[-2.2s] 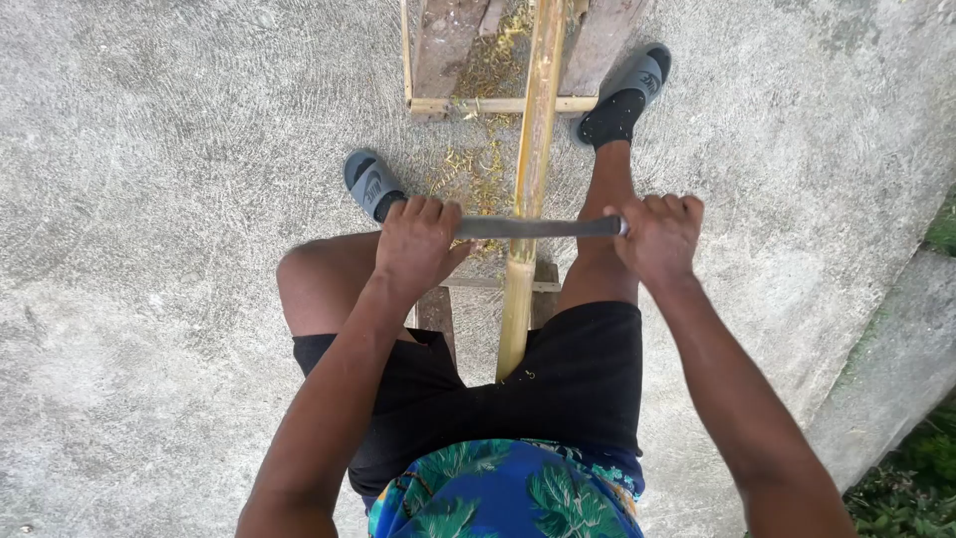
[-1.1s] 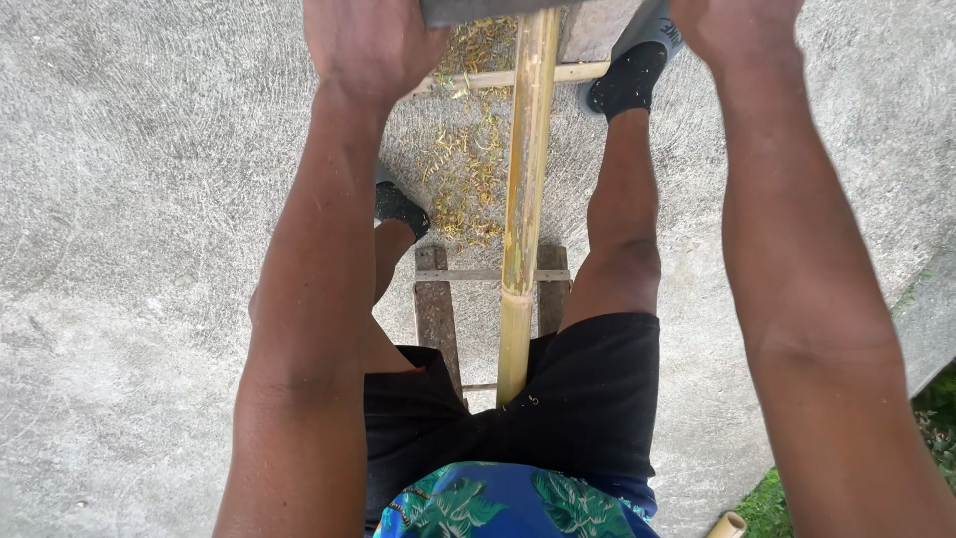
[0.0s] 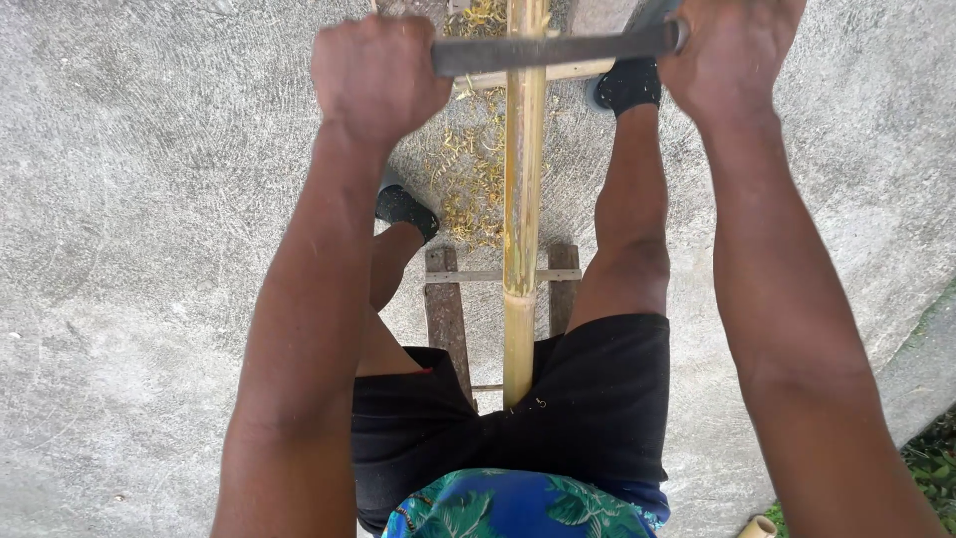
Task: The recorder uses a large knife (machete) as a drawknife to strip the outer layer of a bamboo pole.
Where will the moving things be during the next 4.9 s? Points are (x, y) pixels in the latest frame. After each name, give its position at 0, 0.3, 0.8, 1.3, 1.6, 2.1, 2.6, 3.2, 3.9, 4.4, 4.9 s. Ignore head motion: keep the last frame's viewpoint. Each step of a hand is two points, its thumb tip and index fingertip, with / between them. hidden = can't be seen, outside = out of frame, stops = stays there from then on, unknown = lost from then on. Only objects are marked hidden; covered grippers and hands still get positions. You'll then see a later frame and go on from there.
machete with dark blade: (553, 52) (549, 85) (529, 230) (545, 6) (533, 239) (545, 82) (540, 235) (540, 294) (532, 281) (530, 219) (512, 175)
left hand: (426, 48)/(410, 75) (431, 71)/(416, 90) (423, 213)/(414, 236) outside (423, 226)/(416, 244) (427, 66)/(417, 69) (435, 227)/(430, 232) (448, 296)/(439, 300) (450, 284)/(438, 293) (437, 215)/(424, 227) (465, 189)/(418, 180)
right hand: (676, 43)/(683, 55) (665, 72)/(670, 86) (615, 199)/(628, 222) (655, 1)/(675, 1) (617, 201)/(631, 230) (647, 70)/(656, 92) (630, 202)/(639, 226) (626, 250)/(640, 267) (626, 259)/(630, 269) (620, 199)/(638, 208) (570, 193)/(600, 196)

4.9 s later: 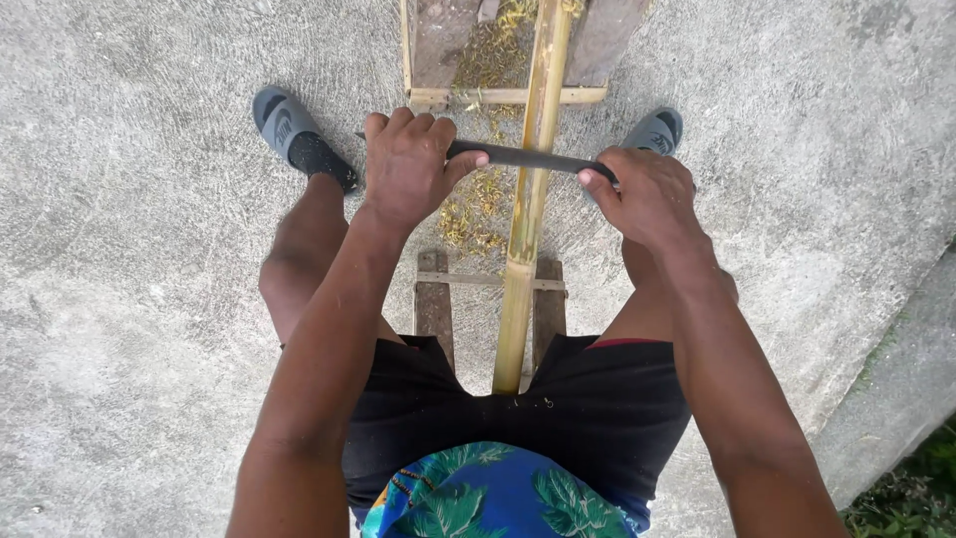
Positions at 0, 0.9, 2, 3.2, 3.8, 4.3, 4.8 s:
machete with dark blade: (529, 158) (529, 192) (527, 178) (568, 123) (572, 67) (558, 224) (580, 36)
left hand: (488, 164)/(443, 156) (497, 196)/(444, 191) (500, 180)/(442, 183) (522, 130)/(478, 124) (517, 80)/(469, 81) (508, 236)/(470, 230) (527, 49)/(487, 24)
right hand: (579, 178)/(604, 186) (577, 206)/(611, 218) (578, 187)/(593, 194) (624, 131)/(641, 146) (620, 73)/(653, 82) (611, 235)/(636, 241) (632, 45)/(668, 57)

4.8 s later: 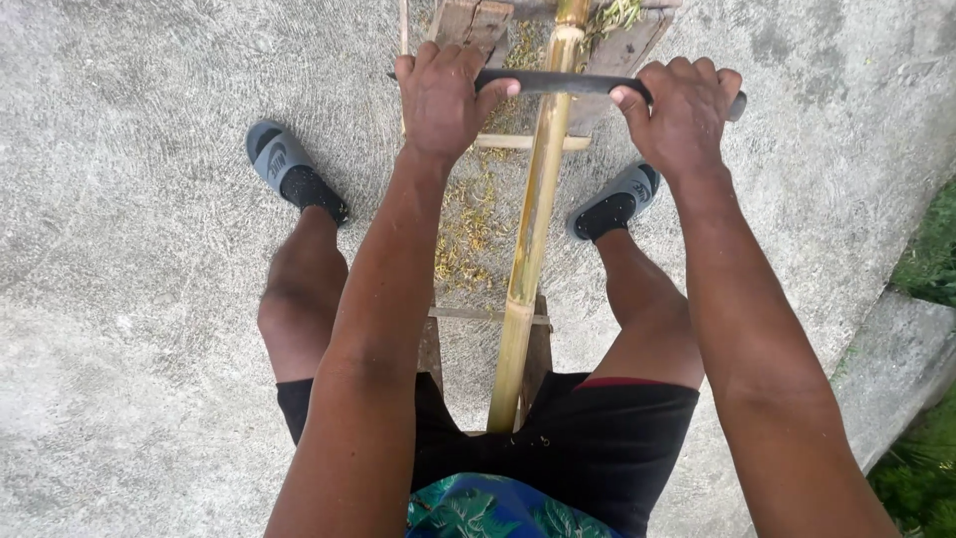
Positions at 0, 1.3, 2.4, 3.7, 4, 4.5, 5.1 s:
machete with dark blade: (565, 82) (540, 295) (534, 282) (551, 47) (550, 62) (547, 46) (544, 81)
left hand: (520, 90)/(484, 70) (491, 301)/(458, 295) (522, 289)/(484, 276) (518, 49)/(479, 18) (513, 64)/(476, 51) (512, 55)/(474, 40) (518, 76)/(478, 57)
right hand: (608, 91)/(638, 103) (578, 298)/(600, 301) (568, 298)/(577, 300) (596, 60)/(620, 61) (590, 85)/(607, 94) (594, 70)/(606, 83) (589, 101)/(598, 113)

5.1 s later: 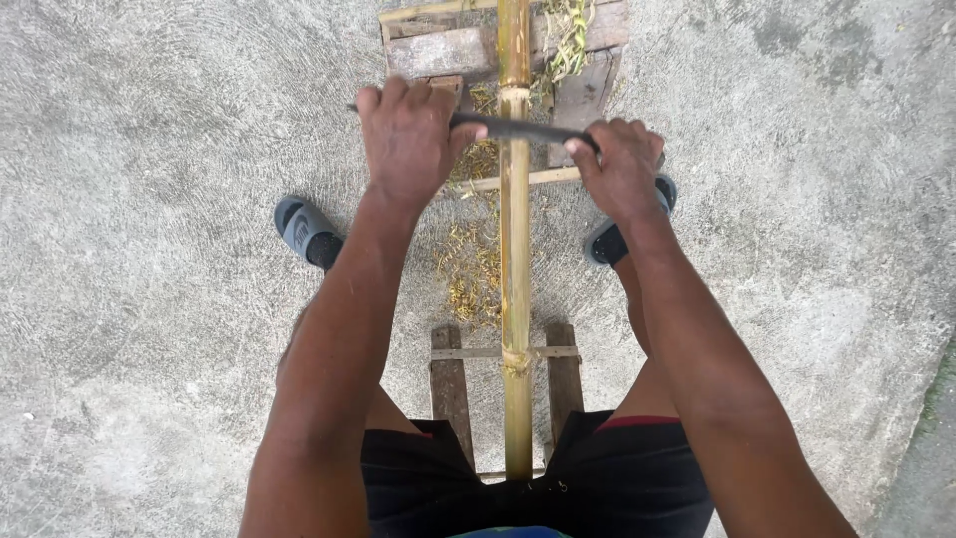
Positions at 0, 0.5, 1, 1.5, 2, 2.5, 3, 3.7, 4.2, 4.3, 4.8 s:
machete with dark blade: (517, 130) (521, 111) (514, 71) (520, 229) (509, 92) (511, 105) (511, 206) (506, 95) (518, 222) (517, 170) (510, 117)
left hand: (484, 132)/(446, 119) (495, 110)/(454, 95) (486, 72)/(450, 49) (504, 232)/(462, 231) (489, 90)/(442, 79) (470, 109)/(424, 114) (487, 209)/(438, 213) (489, 74)/(455, 49) (505, 208)/(472, 199) (511, 162)/(477, 145) (500, 116)/(468, 86)
right hand: (567, 141)/(582, 150) (571, 135)/(582, 147) (562, 96)/(574, 109) (575, 241)/(586, 247) (568, 111)/(581, 122) (563, 112)/(585, 126) (573, 214)/(585, 221) (551, 133)/(561, 148) (557, 240)/(568, 242) (558, 197)/(565, 207) (553, 153)/(563, 168)

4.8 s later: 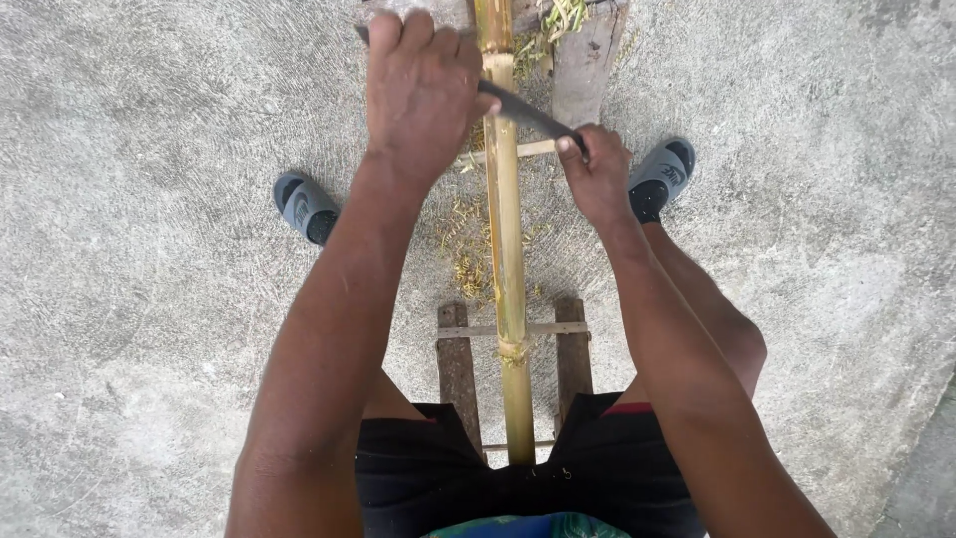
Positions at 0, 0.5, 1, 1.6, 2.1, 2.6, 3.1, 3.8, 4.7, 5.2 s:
machete with dark blade: (509, 103) (531, 352) (498, 84) (507, 157) (529, 344) (609, 224) (580, 83) (519, 59) (532, 283) (544, 251)
bamboo pole: (505, 209) (505, 209) (505, 209) (505, 209) (505, 209) (541, 243) (543, 215) (545, 200) stops
left hand: (495, 108)/(459, 76) (495, 365)/(460, 359) (437, 100)/(418, 68) (467, 169)/(429, 151) (486, 357)/(456, 346) (544, 318)/(510, 279) (563, 278)/(507, 252) (472, 66)/(418, 47) (493, 299)/(447, 297) (504, 267)/(461, 258)
right hand: (558, 139)/(571, 153) (583, 352)/(601, 345) (565, 85)/(596, 95) (561, 164)/(589, 170) (577, 350)/(605, 347) (655, 299)/(664, 309) (645, 152)/(661, 162) (578, 71)/(592, 61) (585, 288)/(607, 281) (598, 259)/(616, 256)

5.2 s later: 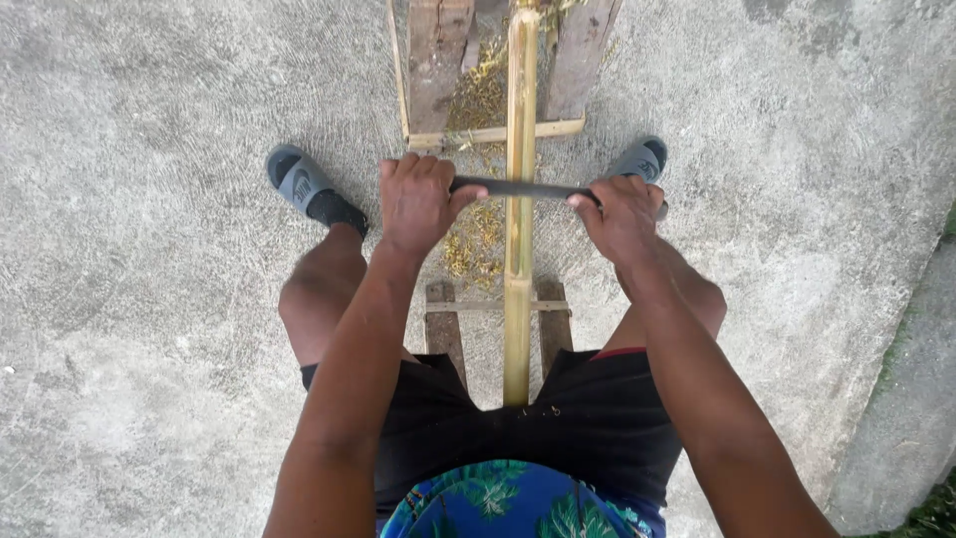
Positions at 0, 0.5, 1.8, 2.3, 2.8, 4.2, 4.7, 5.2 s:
machete with dark blade: (523, 188) (530, 9) (513, 261) (524, 8) outside (509, 35) (517, 23) (505, 155)
left hand: (488, 194)/(447, 191) (481, 8)/(454, 5) (480, 267)/(442, 267) unknown
right hand: (570, 199)/(585, 201) (575, 34)/(588, 39) (559, 262)/(577, 260) (579, 16)/(599, 25) (581, 17)/(603, 23) (567, 46)/(592, 59) (572, 34)/(593, 36) (551, 161)/(577, 169)

